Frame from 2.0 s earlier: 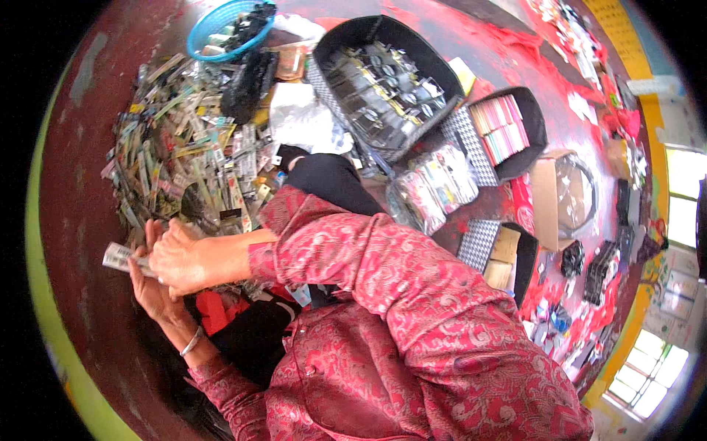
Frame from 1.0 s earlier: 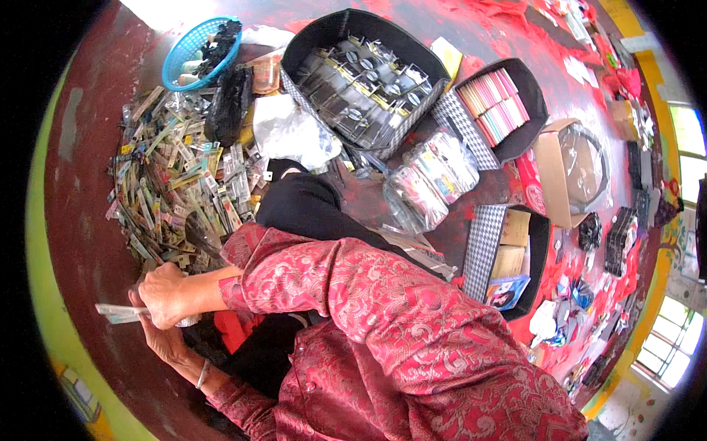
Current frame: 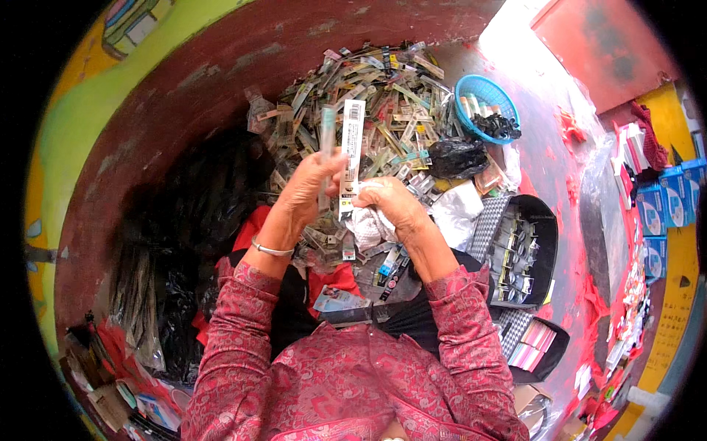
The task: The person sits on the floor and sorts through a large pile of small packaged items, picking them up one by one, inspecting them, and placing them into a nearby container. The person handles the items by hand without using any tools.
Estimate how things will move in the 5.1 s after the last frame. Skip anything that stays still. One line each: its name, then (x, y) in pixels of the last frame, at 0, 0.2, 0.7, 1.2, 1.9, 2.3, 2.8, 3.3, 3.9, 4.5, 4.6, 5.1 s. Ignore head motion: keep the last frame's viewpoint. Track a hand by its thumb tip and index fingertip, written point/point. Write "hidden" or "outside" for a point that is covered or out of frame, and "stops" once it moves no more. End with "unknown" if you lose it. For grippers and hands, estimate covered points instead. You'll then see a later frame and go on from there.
bunch of slim white refill packets: (342, 154) (328, 153) (346, 196) (348, 185) (319, 163) (344, 180) (347, 183) (341, 213) (321, 230) (363, 145) (336, 158) (360, 187)
crumpled white wiping cloth: (370, 225) (365, 230) (365, 175) (386, 163) (402, 191) (381, 179) (384, 200) hidden hidden (377, 205) (353, 222) (373, 161)
left hand: (344, 157)/(354, 155) (340, 158)/(346, 154) (363, 209)/(365, 195) (358, 184)/(363, 188) (327, 153)/(340, 145) (354, 171)/(364, 170) (345, 172)/(368, 189) (360, 180)/(379, 194) (345, 197)/(359, 224) (354, 172)/(371, 161) (350, 168)/(367, 166) (370, 204)/(376, 217)
right hand: (358, 199)/(352, 200) (351, 213)/(351, 217) (360, 173)/(371, 156) (390, 148)/(408, 137) (387, 193)/(398, 179) (372, 186)/(367, 167) (384, 181)/(383, 174) (370, 206)/(369, 199) (362, 222)/(367, 211) (379, 176)/(378, 182) (352, 197)/(355, 200) (373, 156)/(378, 145)

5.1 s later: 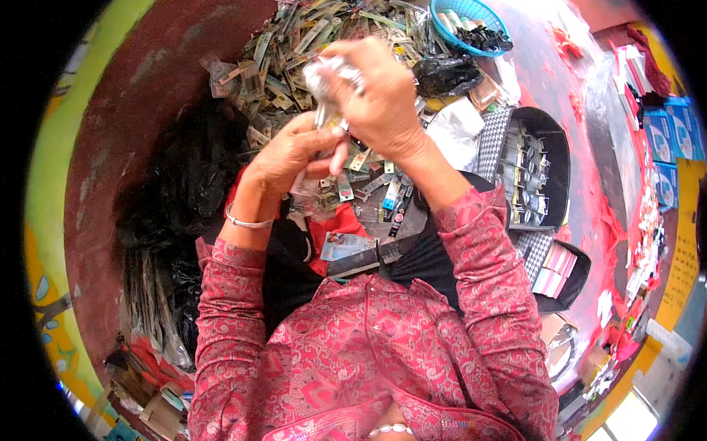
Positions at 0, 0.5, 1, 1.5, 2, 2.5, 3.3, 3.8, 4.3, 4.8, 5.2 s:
bunch of slim white refill packets: (326, 112) (306, 103) (249, 110) (243, 108) (239, 120) (234, 119) (242, 122) (261, 106) (320, 113) (324, 121) (304, 118)
crumpled white wiping cloth: (331, 77) (340, 79) (367, 154) (343, 137) (391, 87) (405, 174) (415, 146) (422, 127) (389, 136) (374, 110) (362, 91)
clear plastic pouch with oval label: hidden hidden (357, 110) (323, 120) (325, 60) (349, 167) (377, 223) stops
slim packet with watermelon print: hidden hidden hidden hidden (349, 146) (349, 146) (374, 137) (371, 100) (340, 136) (333, 162) (324, 119)
left hand: (341, 129)/(353, 144) (321, 118)/(333, 122) (259, 85)/(274, 78) (252, 82)/(264, 76) (250, 92)/(257, 91) (242, 90)/(251, 87) (254, 95)/(262, 93) (285, 97)/(298, 91) (346, 136)/(354, 130) (349, 148)/(359, 130) (328, 116)/(337, 99)
right hand: (330, 72)/(333, 58) (332, 56)/(340, 50) (362, 134)/(375, 118) (333, 122)/(335, 112) (379, 55)/(373, 51) (387, 168)/(381, 160) (365, 165)/(372, 158) (391, 96)/(397, 107) (368, 100)/(365, 112) (336, 89)/(345, 84) (372, 51)/(379, 62)

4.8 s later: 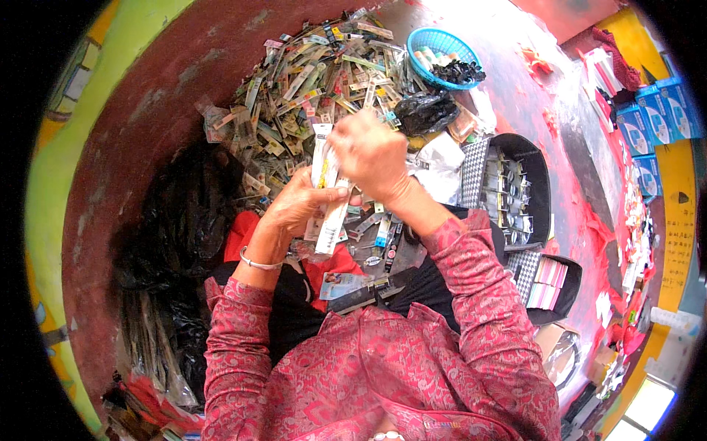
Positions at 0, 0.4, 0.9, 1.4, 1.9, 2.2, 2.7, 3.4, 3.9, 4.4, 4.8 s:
bunch of slim white refill packets: (323, 171) (302, 167) (289, 176) (271, 161) (277, 150) (288, 156) (316, 166) (283, 200) (263, 189) (264, 184) (254, 185)
crumpled white wiping cloth: (366, 159) (354, 141) (318, 178) (338, 193) (346, 167) (352, 149) (366, 113) hidden hidden (340, 222) (341, 233)
slim packet with watermelon print: (335, 209) (322, 169) (310, 171) (292, 149) (290, 145) (306, 163) (338, 175) (295, 152) (276, 176) (275, 171) (252, 178)
left hand: (347, 195)/(353, 177) (325, 165)/(331, 148) (308, 162)/(310, 142) (287, 142)/(286, 126) (298, 143)/(303, 128) (310, 155)/(316, 140) (340, 176)/(346, 152) (278, 164)/(297, 154) (245, 154)/(261, 154) (244, 143)/(266, 137) (249, 147)/(263, 148)
right hand: (332, 142)/(340, 136) (362, 105)/(368, 114) (314, 177)/(316, 170) (316, 201)/(326, 186) (332, 192)/(334, 189) (344, 141)/(354, 139) (360, 103)/(371, 101) (288, 184)/(287, 174) (332, 216)/(331, 211) (314, 203)/(318, 206) (312, 204)/(330, 218)

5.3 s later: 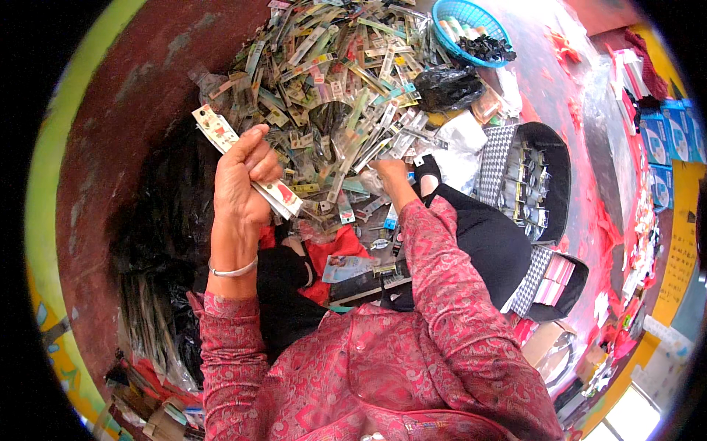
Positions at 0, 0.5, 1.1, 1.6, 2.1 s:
bunch of slim white refill packets: (245, 166) (250, 162) (258, 153) (280, 140) (287, 117)
crumpled white wiping cloth: (373, 181) (386, 166) (409, 141) (403, 134) (356, 139)
slim packet with watermelon print: (249, 161) (254, 157) (261, 146) (284, 139) (295, 116)
long black refill packet: hidden hidden (394, 100) (387, 77) (348, 74)
left hand: (257, 129)/(264, 128) (263, 130)/(270, 129) (273, 115)/(282, 113) (307, 128)/(316, 117) (326, 134)/(328, 125)
right hand: (372, 166)/(384, 166) (340, 143)/(345, 141) (389, 111)/(392, 115) (378, 93)/(386, 109) (339, 103)/(350, 112)

